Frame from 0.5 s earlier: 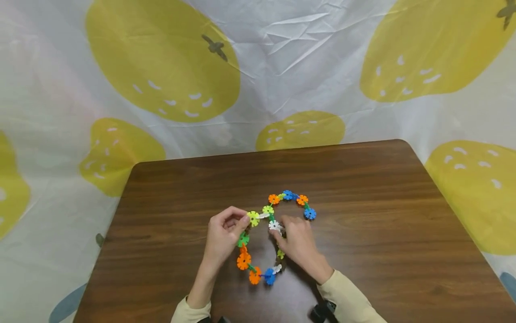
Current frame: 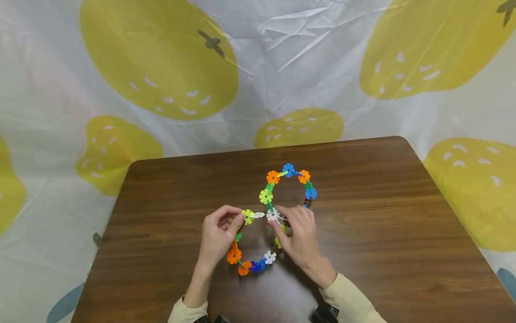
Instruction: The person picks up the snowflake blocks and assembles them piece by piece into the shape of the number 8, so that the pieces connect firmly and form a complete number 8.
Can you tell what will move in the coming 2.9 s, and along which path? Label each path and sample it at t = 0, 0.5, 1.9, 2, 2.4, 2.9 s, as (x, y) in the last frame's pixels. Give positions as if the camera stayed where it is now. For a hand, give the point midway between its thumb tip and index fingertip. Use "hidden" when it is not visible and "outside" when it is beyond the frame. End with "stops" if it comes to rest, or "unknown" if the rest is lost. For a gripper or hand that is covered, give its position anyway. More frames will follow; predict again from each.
white snowflake block: (259, 215) (260, 218) (264, 223) (264, 224) (264, 225) (258, 224)
left hand: (249, 212) (250, 215) (255, 221) (254, 222) (254, 221) (250, 223)

